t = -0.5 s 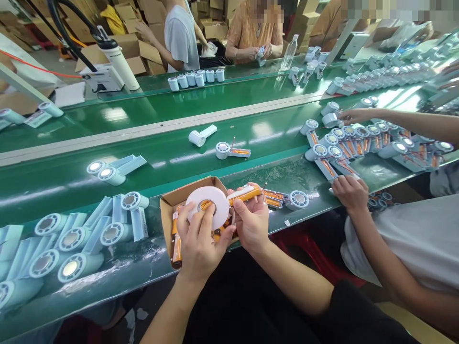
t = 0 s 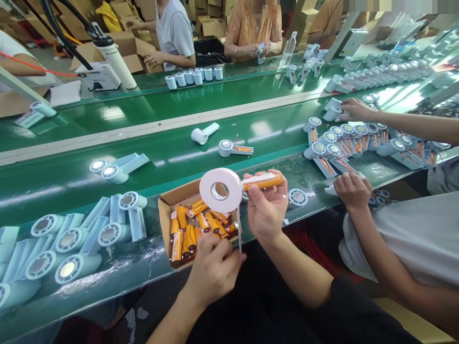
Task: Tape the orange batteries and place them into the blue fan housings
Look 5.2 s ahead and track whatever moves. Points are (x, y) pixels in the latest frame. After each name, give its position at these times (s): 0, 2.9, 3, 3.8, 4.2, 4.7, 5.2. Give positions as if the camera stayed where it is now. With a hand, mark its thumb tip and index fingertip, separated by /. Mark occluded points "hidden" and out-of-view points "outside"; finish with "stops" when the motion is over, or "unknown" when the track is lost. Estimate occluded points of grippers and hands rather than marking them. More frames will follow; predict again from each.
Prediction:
white tape roll: (221, 189) (188, 219) (188, 219) (188, 219) (182, 217) (141, 233) (170, 233)
orange battery: (263, 183) (224, 144) (224, 145) (227, 147) (231, 150) stops
blue fan housing: (204, 133) (215, 156) (216, 155) (217, 148) (221, 152) stops
left hand: (240, 252)/(235, 259) (216, 165)/(215, 159) (216, 164)/(215, 158) (219, 149)/(219, 143) (177, 235)/(187, 225) (136, 257)/(140, 245) (164, 252)/(170, 239)
right hand: (250, 188)/(267, 177) (224, 150)/(223, 144) (225, 153)/(222, 148) (222, 159)/(223, 152) (204, 199)/(213, 197) (211, 213)/(213, 201) (214, 203)/(210, 193)

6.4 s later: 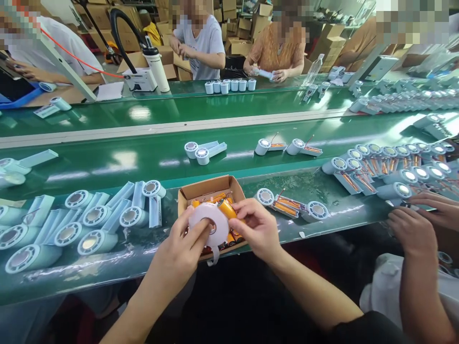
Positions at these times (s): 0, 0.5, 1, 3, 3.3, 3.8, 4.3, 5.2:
white tape roll: (209, 225) (228, 231) (206, 214) (206, 214) (206, 214) (192, 209) (156, 209) (186, 220)
orange battery: (227, 209) (242, 203) (289, 191) hidden hidden (296, 144) stops
blue fan housing: (209, 153) (209, 153) (217, 151) (239, 166) (248, 146) (289, 138) stops
left hand: (194, 236)/(212, 227) (231, 244)/(230, 234) (221, 160)/(216, 158) (251, 162)/(246, 155) (235, 176)/(236, 176) (191, 226)/(195, 211) (163, 228)/(160, 218) (181, 234)/(193, 219)
right hand: (233, 217)/(242, 218) (246, 200)/(246, 190) (294, 191)/(307, 184) (244, 173)/(245, 171) (252, 154)/(249, 154) (218, 215)/(217, 214) (207, 211)/(212, 204) (241, 179)/(241, 190)

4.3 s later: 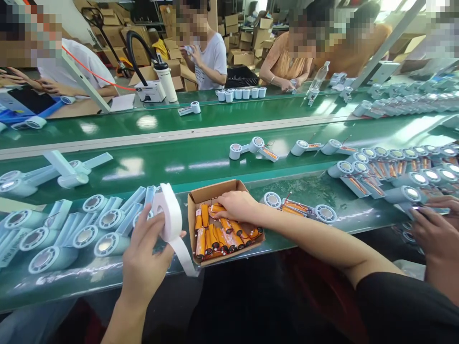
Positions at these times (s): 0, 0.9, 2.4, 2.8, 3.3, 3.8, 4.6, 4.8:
white tape roll: (167, 213) (195, 224) (218, 226) (219, 222) (231, 221) (243, 225) (261, 205) (261, 205)
orange battery: hidden hidden (271, 190) (251, 211) (268, 196) (289, 207) (363, 215) (370, 229)
blue fan housing: (240, 150) (240, 150) (240, 150) (240, 150) (240, 150) (240, 150) (240, 150) (294, 133)
left hand: (173, 232)/(171, 221) (190, 238)/(202, 223) (211, 237)/(224, 228) (207, 234)/(229, 226) (228, 232)/(242, 222) (252, 234)/(258, 217) (279, 159)/(274, 160) (280, 151)/(276, 146)
right hand: (214, 216)/(218, 209) (247, 183)/(247, 194) (264, 194)/(277, 197) (246, 227)/(242, 211) (256, 210)/(262, 191) (275, 213)/(285, 207) (353, 217)/(363, 214) (365, 231)/(377, 229)

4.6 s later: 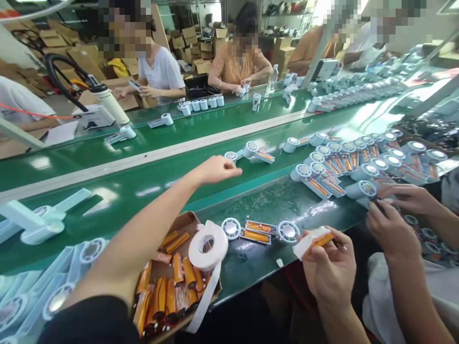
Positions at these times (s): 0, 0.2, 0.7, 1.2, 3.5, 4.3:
white tape roll: (208, 246) (208, 246) (208, 246) (208, 246) outside outside
orange battery: (317, 242) (330, 253) (255, 197) (205, 186) (235, 184) (235, 184)
blue fan housing: (233, 157) (235, 156) (199, 189) (208, 186) (232, 179) (232, 179)
left hand: (234, 178)/(232, 177) (241, 164)/(238, 158) (189, 194)/(194, 195) (204, 180)/(202, 180) outside outside
right hand: (310, 242)/(322, 231) (327, 251)/(340, 242) (249, 202)/(256, 184) (204, 190)/(204, 185) (169, 256)/(169, 254) outside/(158, 321)

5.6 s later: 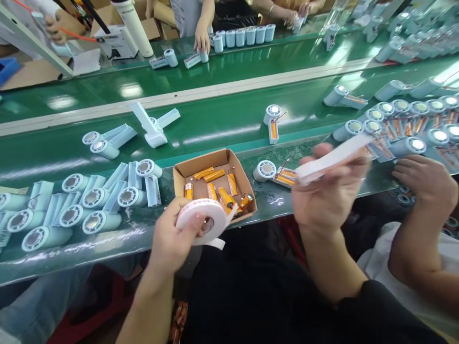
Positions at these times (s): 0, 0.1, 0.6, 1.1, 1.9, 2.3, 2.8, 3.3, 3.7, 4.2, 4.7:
white tape roll: (202, 221) (201, 210) (205, 198) (197, 207) (197, 207) (197, 207) (197, 207) (185, 223) (165, 210) (186, 198) (199, 172)
orange battery: (334, 166) (281, 190) (247, 213) (261, 227) (228, 129) (216, 141) (249, 128) (286, 112) stops
orange battery: hidden hidden hidden hidden hidden hidden hidden hidden (211, 177) (219, 170) (242, 168)
blue fan housing: (150, 128) (150, 128) (150, 128) (150, 128) (207, 137) (211, 138) (236, 119) (275, 112) stops
left hand: (207, 212)/(200, 213) (204, 200)/(196, 194) (236, 209)/(244, 210) (193, 136)/(187, 133) (202, 141)/(205, 144) (213, 132)/(209, 132) (210, 184)/(210, 178) (169, 234)/(184, 227) (163, 224)/(169, 219) (182, 216)/(196, 202) (215, 203)/(199, 192)
right hand: (311, 168)/(322, 154) (274, 193)/(290, 172) (233, 236)/(234, 213) (263, 246)/(260, 217) (221, 122)/(217, 117) (215, 142)/(214, 142) (243, 130)/(240, 130) (214, 180)/(214, 178) (207, 191)/(205, 180) (210, 175)/(210, 168) (229, 168)/(237, 167)

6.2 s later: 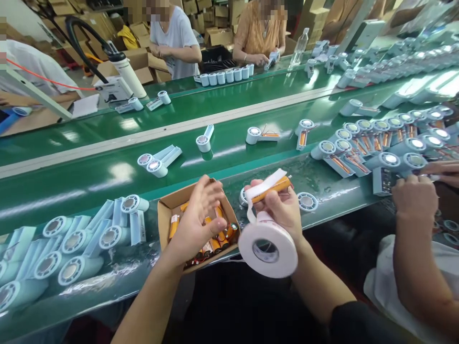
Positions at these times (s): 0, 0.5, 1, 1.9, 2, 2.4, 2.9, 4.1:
white tape roll: (268, 248) (207, 234) (236, 279) (177, 223) (177, 223) (177, 223) (177, 223) (73, 259)
orange battery: (271, 189) (287, 205) (288, 195) (361, 160) (325, 132) (229, 148) (227, 152) (232, 158)
blue fan housing: (205, 140) (205, 140) (205, 140) (225, 153) stops
left hand: (221, 225)/(208, 177) (203, 241)/(201, 223) (242, 276)/(234, 275) (220, 162)/(221, 157) (224, 165)/(224, 161) (229, 151)/(225, 150) (237, 147)/(234, 144) (116, 264)/(114, 247)
right hand: (262, 195)/(261, 186) (281, 214)/(280, 200) (284, 197)/(281, 188) (339, 170)/(378, 155) (311, 143)/(339, 126) (230, 155)/(229, 150) (227, 162)/(229, 157) (198, 297)/(192, 299)

